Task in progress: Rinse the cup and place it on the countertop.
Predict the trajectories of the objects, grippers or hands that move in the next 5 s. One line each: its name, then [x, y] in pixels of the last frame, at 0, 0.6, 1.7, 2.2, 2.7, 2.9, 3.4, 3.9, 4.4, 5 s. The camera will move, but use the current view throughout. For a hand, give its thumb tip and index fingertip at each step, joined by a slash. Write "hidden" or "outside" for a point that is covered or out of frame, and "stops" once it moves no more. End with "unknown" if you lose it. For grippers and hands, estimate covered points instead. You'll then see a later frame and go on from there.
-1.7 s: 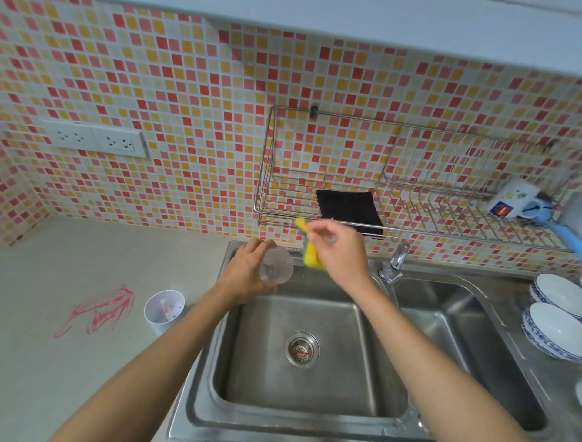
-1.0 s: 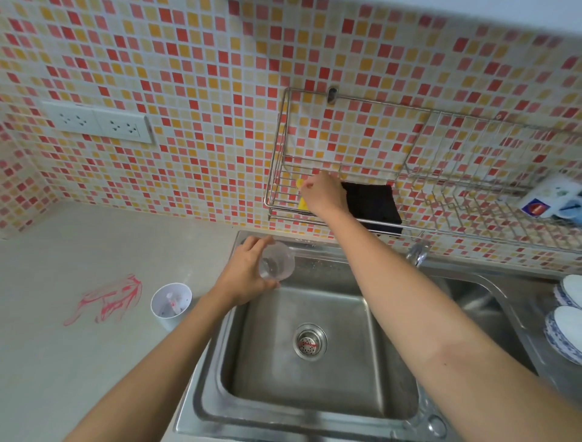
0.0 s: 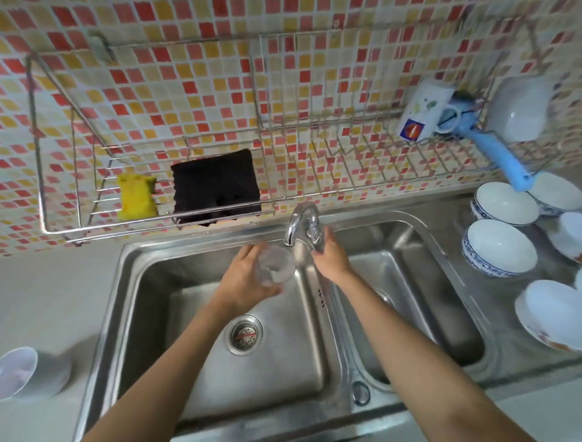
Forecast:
clear plastic cup: [275, 264] [284, 263] [286, 267] [282, 276] [287, 272] [283, 271] [289, 269] [268, 289] [247, 320] [236, 328]
left hand: [283, 290]/[270, 247] [295, 285]/[279, 245] [299, 284]/[278, 254] [297, 292]/[275, 263] [300, 291]/[279, 259] [296, 290]/[276, 259] [302, 290]/[282, 254] [283, 307]/[262, 275] [259, 329]/[241, 299] [245, 336]/[232, 303]
right hand: [315, 252]/[324, 227] [320, 262]/[305, 237] [321, 262]/[303, 238] [320, 264]/[302, 239] [304, 246]/[307, 239] [319, 233]/[316, 237] [321, 233]/[317, 236] [313, 302]/[317, 283] [313, 320]/[315, 292] [313, 320]/[318, 288]

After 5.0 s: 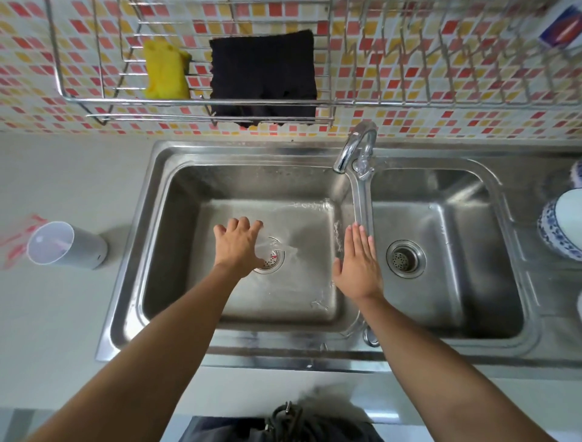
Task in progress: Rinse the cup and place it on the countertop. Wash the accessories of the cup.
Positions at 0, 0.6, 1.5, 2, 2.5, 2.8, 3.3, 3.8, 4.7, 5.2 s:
clear plastic cup: [260, 248] [254, 251] [184, 271] [131, 286] outside [7, 296] [1, 295] stops
yellow sponge: [166, 70] [166, 70] [166, 70] [166, 70] [166, 70] [166, 70] [166, 70] [166, 70] [166, 70] [147, 56]
small white stick: hidden hidden hidden [64, 243] [64, 243] [64, 243] [64, 243] [63, 241] [48, 204] [113, 159]
left hand: [268, 257]/[259, 223] [234, 265]/[256, 230] [232, 266]/[223, 226] [162, 291]/[115, 271] [26, 307]/outside [32, 307]/outside outside [32, 239]/[49, 233] [9, 200]/[23, 198] [67, 165]/[77, 163]
right hand: [340, 258]/[353, 228] [340, 260]/[353, 228] [332, 253]/[349, 227] [246, 282]/[251, 267] [48, 278]/[69, 223] [41, 272]/[60, 221] [31, 276]/[54, 229] [42, 274]/[51, 228] [61, 202]/[59, 161] [127, 68]/[143, 49]

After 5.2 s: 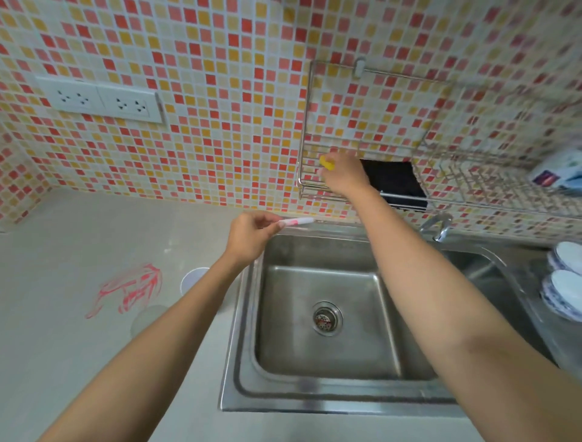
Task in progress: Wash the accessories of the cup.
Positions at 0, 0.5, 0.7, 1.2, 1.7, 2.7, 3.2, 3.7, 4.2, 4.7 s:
yellow sponge: [326, 164] [348, 153] [358, 211] [374, 242] [386, 250] [389, 244] [384, 250] [389, 250] [389, 244] [385, 249]
small white stick: [296, 221] [318, 222] [330, 229] [359, 241] [366, 245] [375, 243] [368, 241] [378, 246] [377, 247] [369, 245]
left hand: [283, 222]/[282, 222] [307, 225]/[305, 225] [325, 230]/[322, 232] [375, 241]/[363, 242] [378, 245]/[375, 247] [378, 245]/[374, 244] [380, 242]/[376, 243] [384, 241]/[382, 251] [383, 246]/[377, 246] [376, 239]/[379, 249]
right hand: [322, 170]/[323, 160] [344, 155]/[342, 142] [358, 214]/[354, 201] [376, 247]/[371, 229] [387, 256]/[383, 234] [392, 249]/[388, 232] [390, 254]/[385, 234] [389, 260]/[389, 241] [393, 249]/[389, 235] [392, 254]/[388, 236]

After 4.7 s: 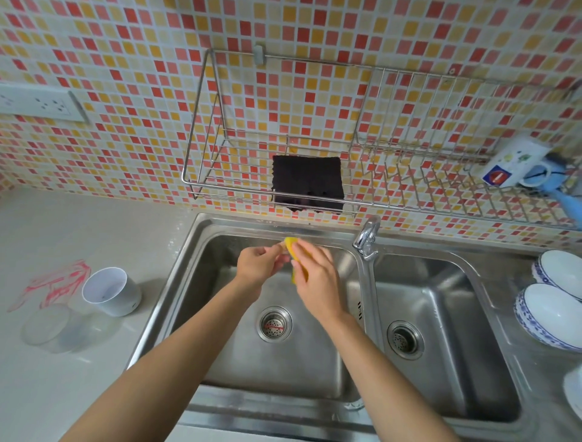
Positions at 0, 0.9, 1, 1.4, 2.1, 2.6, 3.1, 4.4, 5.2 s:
yellow sponge: [294, 254] [367, 271] [364, 271] [354, 272] [364, 293] [342, 292] [352, 286] [315, 298] [245, 153]
small white stick: [284, 250] [333, 265] [343, 267] [351, 259] [356, 266] [311, 263] [285, 263] [262, 305] [163, 232]
left hand: [283, 243]/[286, 254] [327, 260]/[323, 260] [339, 264]/[334, 263] [352, 264]/[351, 261] [354, 267]/[353, 261] [311, 263]/[311, 257] [288, 265]/[288, 261] [267, 307]/[265, 302] [158, 226]/[155, 222]
right hand: [298, 261]/[294, 240] [368, 273]/[382, 255] [365, 270]/[384, 251] [349, 266]/[366, 248] [371, 281]/[376, 268] [341, 275]/[340, 272] [352, 262]/[347, 264] [326, 310]/[318, 298] [233, 144]/[242, 137]

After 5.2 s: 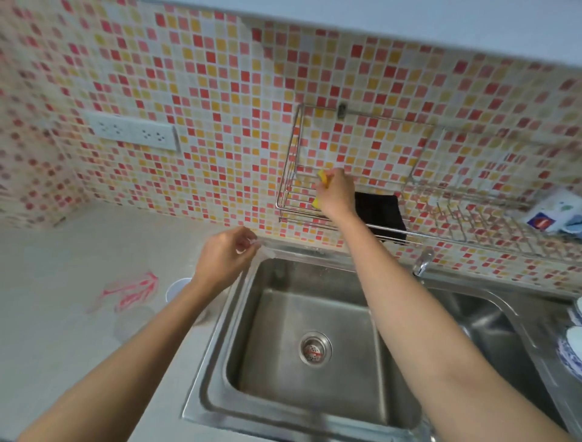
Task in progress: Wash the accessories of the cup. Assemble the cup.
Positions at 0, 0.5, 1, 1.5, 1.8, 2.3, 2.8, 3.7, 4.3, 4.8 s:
clear plastic cup: [135, 324] [135, 324] [135, 324] [135, 324] [135, 324] [142, 329] [155, 323] hidden hidden hidden
white cup cover: [181, 292] [181, 292] [181, 292] [191, 300] [186, 303] [178, 310] [164, 309] [157, 316] [158, 310] [162, 315]
yellow sponge: [321, 187] [313, 191] [316, 201] stops
small white stick: [262, 248] [213, 257] [178, 292] [185, 291] [181, 295] [168, 311] hidden hidden hidden hidden
left hand: [260, 242]/[255, 239] [206, 248]/[206, 247] [174, 283]/[176, 280] [180, 290]/[187, 285] [129, 295]/[148, 273] [142, 348]/[128, 312] [164, 340]/[152, 308] [164, 341]/[153, 302] [167, 335]/[157, 301] [110, 323]/[102, 285]
right hand: [319, 179]/[325, 174] [304, 186]/[307, 182] [189, 315]/[212, 278] [169, 320]/[193, 288] [173, 324]/[195, 293] [184, 332]/[186, 293] [176, 319]/[157, 283] [136, 324]/[161, 284] [136, 320]/[158, 291] [168, 295]/[194, 264]

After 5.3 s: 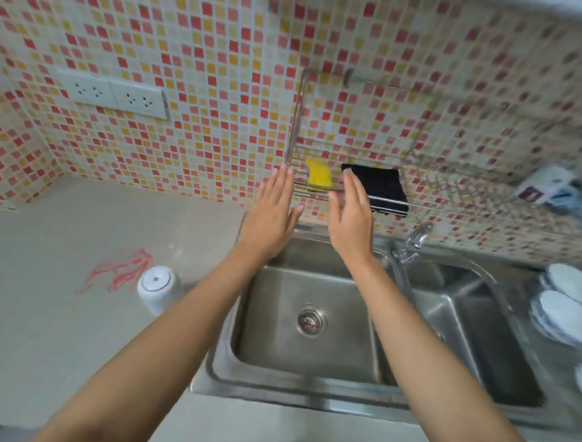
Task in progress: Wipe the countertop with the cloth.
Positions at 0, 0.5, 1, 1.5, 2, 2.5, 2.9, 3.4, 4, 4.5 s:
white cup cover: [160, 290] [160, 290] [160, 290] [160, 290] [162, 288] [135, 266] [50, 212] [38, 201] [49, 200] [68, 191]
black cloth: [378, 189] [373, 186] [352, 189] [299, 177] [217, 302] [203, 313] [128, 271] [119, 280] [150, 241] [108, 297]
left hand: [302, 204]/[288, 171] [339, 197]/[324, 162] [340, 199]/[322, 164] [220, 233]/[197, 197] [173, 310]/[157, 270] [143, 288]/[129, 253] [73, 234]/[39, 205] [58, 220]/[25, 191] [68, 220]/[37, 196] [86, 212]/[57, 187]
right hand: [334, 191]/[349, 171] [346, 187]/[360, 186] [367, 182]/[367, 179] [312, 176]/[303, 162] [201, 291]/[208, 287] [167, 318]/[182, 292] [95, 278]/[102, 260] [76, 285]/[89, 263] [109, 243]/[125, 227] [67, 303]/[81, 277]

